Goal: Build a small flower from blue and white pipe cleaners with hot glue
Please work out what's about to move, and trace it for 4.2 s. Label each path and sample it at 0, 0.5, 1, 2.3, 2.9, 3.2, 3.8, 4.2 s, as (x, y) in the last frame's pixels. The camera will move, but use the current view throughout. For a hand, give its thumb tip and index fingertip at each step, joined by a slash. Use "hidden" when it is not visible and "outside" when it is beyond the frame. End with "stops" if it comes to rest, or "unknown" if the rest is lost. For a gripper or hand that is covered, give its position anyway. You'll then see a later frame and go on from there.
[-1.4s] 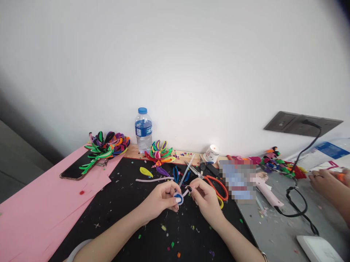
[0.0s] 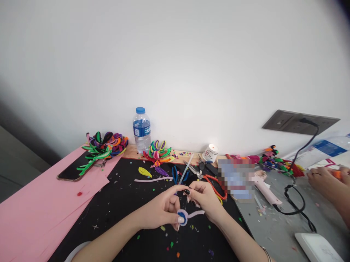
blue and white pipe cleaner coil: (182, 218) (180, 211) (182, 217) (173, 200) (172, 198) (172, 193) stops
left hand: (184, 223)/(188, 191) (182, 215)/(183, 179) (183, 222)/(185, 183) (174, 202)/(177, 170) (173, 200)/(176, 170) (173, 193)/(174, 168) stops
right hand: (186, 190)/(189, 197) (190, 186)/(194, 193) (196, 178)/(196, 189) (191, 191)/(192, 204) (203, 192)/(204, 201) (207, 177)/(213, 190) (198, 178)/(203, 190) (192, 183)/(194, 187)

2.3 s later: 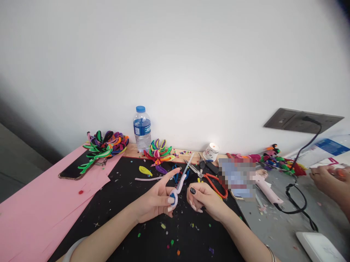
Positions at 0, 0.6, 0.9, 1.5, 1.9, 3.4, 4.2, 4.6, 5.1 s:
blue and white pipe cleaner coil: (173, 199) (172, 196) (172, 191) (172, 191) (172, 192) (172, 191) (178, 195) stops
left hand: (174, 200)/(177, 169) (173, 198)/(176, 169) (173, 192)/(175, 167) (173, 191)/(175, 166) (174, 192)/(175, 167) (174, 192)/(175, 167) (180, 198)/(179, 181) (179, 198)/(181, 183) (177, 197)/(180, 186)
right hand: (191, 189)/(193, 203) (204, 190)/(204, 199) (207, 176)/(213, 188) (198, 176)/(204, 189) (193, 182)/(194, 185) (194, 180)/(193, 185) (194, 186)/(195, 187) (196, 185)/(190, 176) (190, 188)/(191, 190)

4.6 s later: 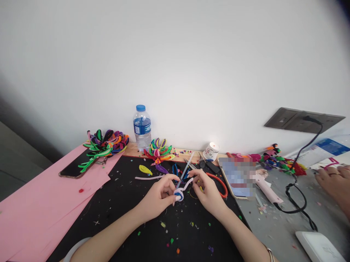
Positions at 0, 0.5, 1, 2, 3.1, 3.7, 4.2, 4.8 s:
blue and white pipe cleaner coil: (178, 194) (177, 194) (177, 191) (176, 191) (174, 187) (172, 181) stops
pink hot glue gun: (266, 187) (266, 187) (266, 187) (266, 187) (266, 187) (264, 183) (264, 182) (229, 171)
left hand: (179, 197)/(181, 182) (177, 196)/(180, 185) (177, 193)/(177, 184) (178, 191)/(177, 187) (176, 187)/(173, 182) (172, 182)/(170, 177) stops
right hand: (196, 184)/(190, 176) (190, 188)/(191, 189) (189, 188)/(191, 190) (188, 188)/(189, 190) (193, 184)/(191, 172) (248, 171)/(262, 165) (254, 178)/(268, 179) (222, 173)/(219, 163)

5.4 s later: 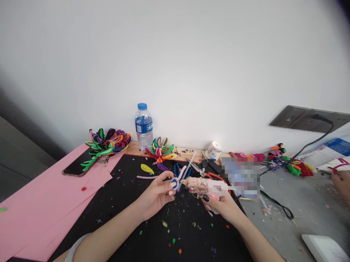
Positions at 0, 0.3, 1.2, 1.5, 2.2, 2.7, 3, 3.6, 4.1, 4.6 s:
right hand: (203, 197)/(203, 197) (203, 196)/(203, 199) (204, 193)/(198, 190) (205, 193)/(198, 188) unknown

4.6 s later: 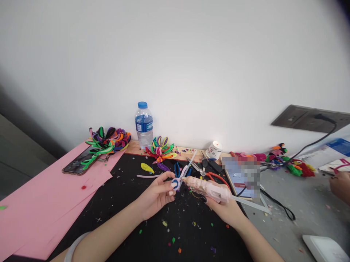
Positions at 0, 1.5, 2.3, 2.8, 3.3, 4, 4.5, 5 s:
right hand: (204, 197)/(204, 189) (205, 194)/(201, 182) (204, 195)/(202, 192) (203, 197)/(203, 188) (203, 199)/(202, 191) (204, 196)/(202, 190) (205, 195)/(203, 186) (204, 193)/(200, 188)

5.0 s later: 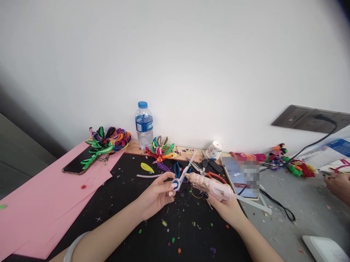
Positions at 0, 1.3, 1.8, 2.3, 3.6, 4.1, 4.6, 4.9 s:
pink hot glue gun: (212, 186) (218, 179) (245, 167) hidden (272, 186) stops
right hand: (204, 193)/(200, 188) (211, 185)/(207, 178) (241, 169)/(245, 168) unknown

